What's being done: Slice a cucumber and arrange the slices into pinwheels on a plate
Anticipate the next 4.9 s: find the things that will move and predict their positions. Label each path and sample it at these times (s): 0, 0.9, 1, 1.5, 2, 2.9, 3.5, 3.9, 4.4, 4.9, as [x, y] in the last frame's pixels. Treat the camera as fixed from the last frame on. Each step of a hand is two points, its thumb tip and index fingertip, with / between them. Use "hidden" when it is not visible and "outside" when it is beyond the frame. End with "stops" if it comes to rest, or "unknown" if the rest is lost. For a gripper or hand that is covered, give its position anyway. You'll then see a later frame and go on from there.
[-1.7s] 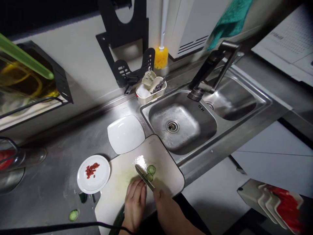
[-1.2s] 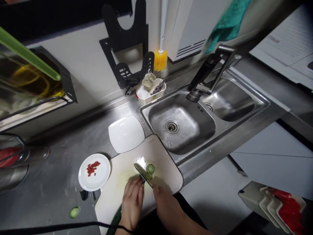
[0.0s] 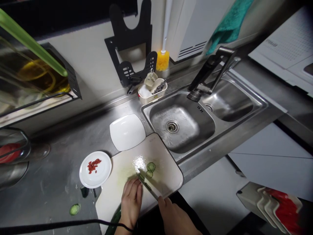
kitchen knife: [152, 192] [149, 186] [149, 185] [147, 183] [146, 183] [150, 186] [148, 184] [147, 183] [145, 182] [146, 179]
right hand: [170, 211]/[159, 204] [167, 204]/[156, 201] [166, 203]/[156, 201] [164, 200]/[154, 197] [164, 201]/[154, 197] [169, 208]/[157, 201] [165, 203]/[154, 197] [164, 202]/[154, 199] [161, 198]/[152, 195] [159, 195]/[152, 189]

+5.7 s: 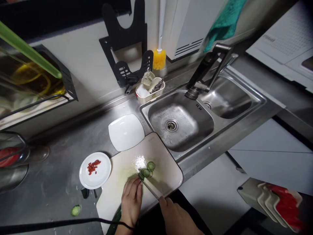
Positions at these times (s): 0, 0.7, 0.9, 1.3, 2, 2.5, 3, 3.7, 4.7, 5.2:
kitchen knife: [153, 192] [151, 191] [149, 189] [147, 184] [144, 180] [152, 191] [152, 192] [151, 191] [147, 186] [145, 182]
right hand: [172, 212]/[161, 205] [169, 208]/[159, 205] [167, 206]/[158, 203] [163, 201]/[155, 201] [158, 194]/[151, 192] [171, 210]/[160, 204] [172, 211]/[161, 207] [170, 210]/[159, 208] [163, 202]/[155, 201] [160, 197]/[152, 195]

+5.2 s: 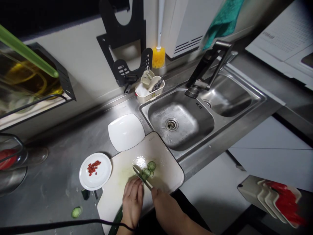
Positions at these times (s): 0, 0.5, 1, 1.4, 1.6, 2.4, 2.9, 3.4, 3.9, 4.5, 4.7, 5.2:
kitchen knife: [146, 182] [144, 179] [144, 179] [144, 178] [144, 182] [154, 190] [156, 188] [155, 185] [148, 185] [147, 184] [147, 184] [155, 188]
long dark green cucumber: [119, 215] [118, 218] [110, 224] outside outside outside stops
round cucumber slice: hidden hidden hidden hidden [142, 177] [146, 174] [145, 175] [133, 178] [132, 178] [132, 178] [133, 178] [120, 180]
left hand: [140, 185]/[143, 180] [140, 187]/[143, 179] [120, 205]/[118, 193] [91, 222]/[90, 210] [91, 220]/[89, 210] [142, 176]/[147, 171] [141, 177]/[143, 178] [128, 181]/[131, 181] [127, 181]/[130, 183] [127, 180]/[130, 182] [127, 180]/[130, 181] [116, 183]/[120, 182]
right hand: [161, 197]/[153, 195] [158, 192]/[152, 192] unknown

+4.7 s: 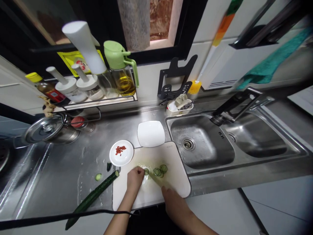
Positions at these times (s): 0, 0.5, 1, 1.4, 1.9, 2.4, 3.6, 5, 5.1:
kitchen knife: [157, 181] [163, 187] [164, 187] [164, 187] [164, 187] [165, 186] [160, 185] [164, 188] [163, 188]
round cucumber slice: [146, 172] [137, 169] [135, 168] [135, 168] [135, 168] [135, 168] [135, 168] hidden hidden
round cucumber slice: hidden [157, 172] [157, 172] [158, 172] [157, 172] [148, 173] [146, 174] [135, 169] [135, 169]
left hand: [142, 171]/[143, 173] [134, 169]/[136, 170] [154, 172]/[158, 170] [154, 172]/[157, 171] [153, 172]/[157, 174] [144, 172]/[146, 175] [143, 173]/[145, 177] [156, 173]/[160, 171] [156, 173]/[160, 171]
right hand: [172, 198]/[163, 190] [181, 203]/[172, 197] [180, 203]/[171, 197] [181, 203]/[171, 197] [180, 202]/[172, 197] [182, 203]/[172, 198] [176, 202]/[167, 195] [178, 204]/[170, 197] [178, 204]/[170, 198]

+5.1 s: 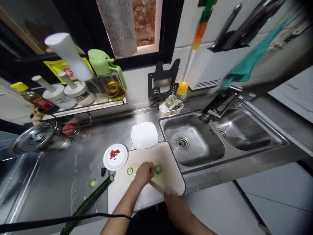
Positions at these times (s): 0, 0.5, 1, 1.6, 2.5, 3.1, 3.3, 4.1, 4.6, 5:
kitchen knife: [158, 187] [158, 187] [158, 185] [154, 181] [159, 187] stops
round cucumber slice: [154, 173] [153, 174] [142, 174] [142, 174] [133, 171] [130, 171] stops
round cucumber slice: hidden hidden hidden [156, 175] [156, 175] [156, 175] [156, 175] hidden hidden [150, 171]
left hand: [151, 173]/[154, 171] [150, 173]/[153, 173] [138, 174]/[140, 175] [138, 174]/[140, 175] [130, 171]/[131, 171] [151, 173]/[153, 171] [154, 174]/[155, 171] [154, 174]/[158, 173] [154, 173]/[158, 175] [150, 171]/[152, 172]
right hand: [172, 202]/[165, 197] [171, 201]/[165, 196] [175, 199]/[166, 195] [167, 195]/[160, 190] [175, 202]/[167, 197] stops

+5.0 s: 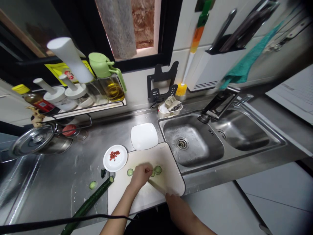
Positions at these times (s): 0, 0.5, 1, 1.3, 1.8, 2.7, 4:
kitchen knife: [159, 189] [158, 185] [153, 181] [152, 180] [156, 183] [160, 187] hidden
round cucumber slice: [150, 172] [142, 175] [142, 174] [142, 174] [141, 174] [130, 172] [130, 172]
round cucumber slice: [153, 173] [153, 173] [153, 173] [153, 173] [153, 173] [153, 173] [145, 175]
left hand: [150, 172]/[152, 173] [138, 175]/[141, 176] [137, 175]/[139, 173] [137, 175]/[139, 173] [137, 174]/[138, 173] [149, 171]/[153, 168] [140, 175]/[142, 179]
right hand: [173, 202]/[167, 198] [172, 199]/[166, 196] [168, 194]/[161, 191] [167, 192]/[160, 189] [171, 193]/[164, 191] [174, 198]/[168, 197] unknown

